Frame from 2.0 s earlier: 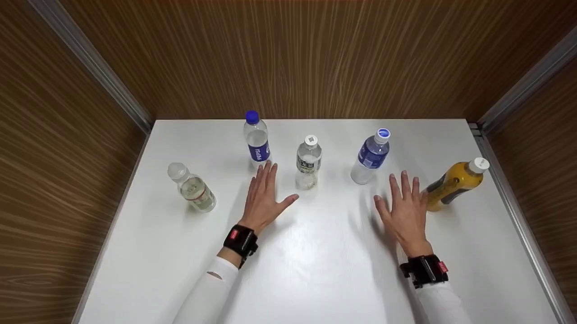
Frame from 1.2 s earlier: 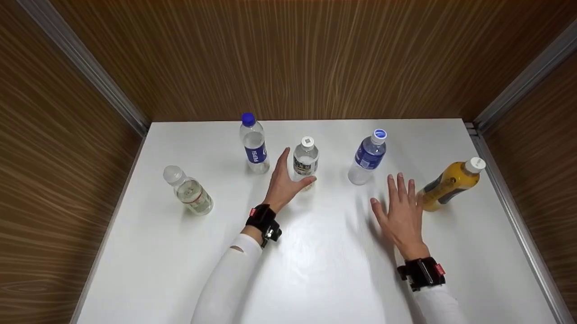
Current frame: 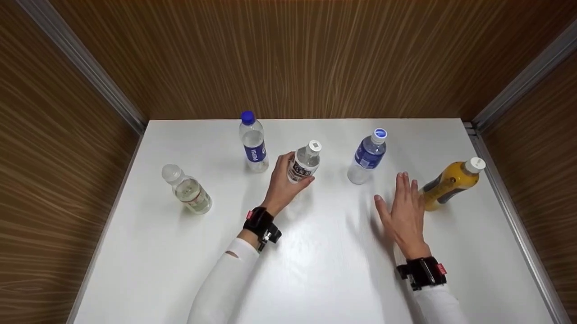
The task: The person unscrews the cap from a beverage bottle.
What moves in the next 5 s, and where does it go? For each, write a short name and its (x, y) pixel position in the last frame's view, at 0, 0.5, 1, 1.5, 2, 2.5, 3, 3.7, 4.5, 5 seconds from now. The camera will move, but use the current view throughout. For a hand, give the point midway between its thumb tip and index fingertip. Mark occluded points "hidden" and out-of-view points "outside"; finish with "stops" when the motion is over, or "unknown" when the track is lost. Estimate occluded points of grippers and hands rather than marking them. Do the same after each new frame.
clear bottle with black and white label: (302, 167) (306, 179) (309, 189) (309, 192) (312, 199) (313, 201) (315, 205) (313, 208) (308, 203) (310, 202)
small white bottle cap: (315, 146) (332, 167) (345, 185) (346, 187) (348, 188) (348, 191) (348, 195) (345, 198) (347, 193) (345, 192)
left hand: (310, 163) (315, 176) (322, 187) (325, 190) (328, 195) (328, 200) (330, 204) (327, 207) (327, 200) (325, 200)
right hand: (393, 184) (384, 180) (360, 176) (350, 181) (353, 182) (351, 186) (352, 189) (348, 192) (350, 186) (350, 186)

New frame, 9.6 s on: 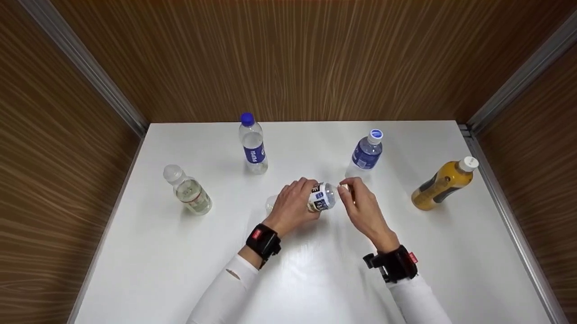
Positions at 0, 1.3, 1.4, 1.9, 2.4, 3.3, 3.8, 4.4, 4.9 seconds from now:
clear bottle with black and white label: (307, 199) (305, 200) (305, 200) (303, 200) (302, 199) (302, 200) (300, 192) (297, 187) (296, 184)
small white bottle cap: (343, 189) (342, 191) (342, 191) (341, 191) (342, 195) (344, 192) (342, 198) (335, 220) (329, 230)
left hand: (322, 196) (320, 198) (320, 198) (320, 198) (317, 197) (317, 198) (311, 188) (310, 182) (308, 179)
right hand: (345, 185) (343, 188) (344, 188) (343, 187) (344, 191) (346, 192) (344, 197) (336, 219) (333, 229)

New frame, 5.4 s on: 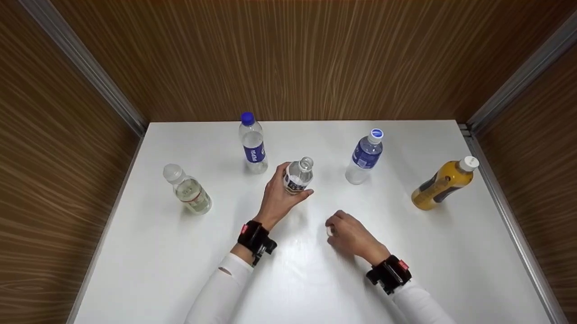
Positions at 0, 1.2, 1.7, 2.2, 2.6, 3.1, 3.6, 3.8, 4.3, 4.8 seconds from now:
clear bottle with black and white label: (295, 181) (306, 160) stops
white bottle cap with blue top: (376, 135) (376, 135) (376, 135) (376, 135) (376, 135) (376, 135) (376, 135) (376, 135) (385, 140) (397, 145)
left hand: (307, 174) (317, 151) (317, 153) (307, 159) (298, 172) (284, 185) (278, 188) (277, 189) (279, 186) (284, 191)
right hand: (333, 229) (361, 208) (361, 207) (370, 195) (379, 173) (378, 152) (376, 143) (375, 143) (382, 149) (388, 154)

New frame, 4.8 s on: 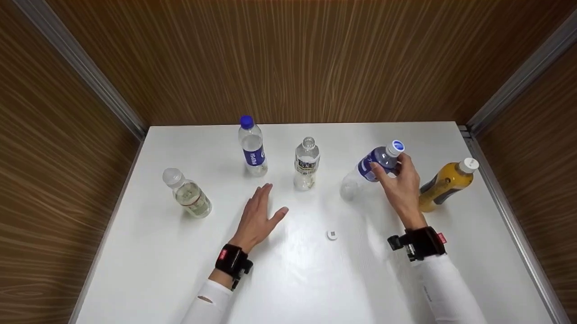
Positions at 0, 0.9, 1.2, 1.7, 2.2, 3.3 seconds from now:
cloudy bottle with blue label: (370, 170) (343, 188) (336, 191) (328, 193) (322, 197) (312, 200)
white bottle cap with blue top: (396, 148) (379, 165) (368, 170) (360, 173) (354, 180) (345, 187)
left hand: (284, 194) (319, 197) (327, 197) (327, 196) (320, 198) (326, 192)
right hand: (387, 156) (367, 174) (357, 178) (349, 180) (364, 169) (348, 180)

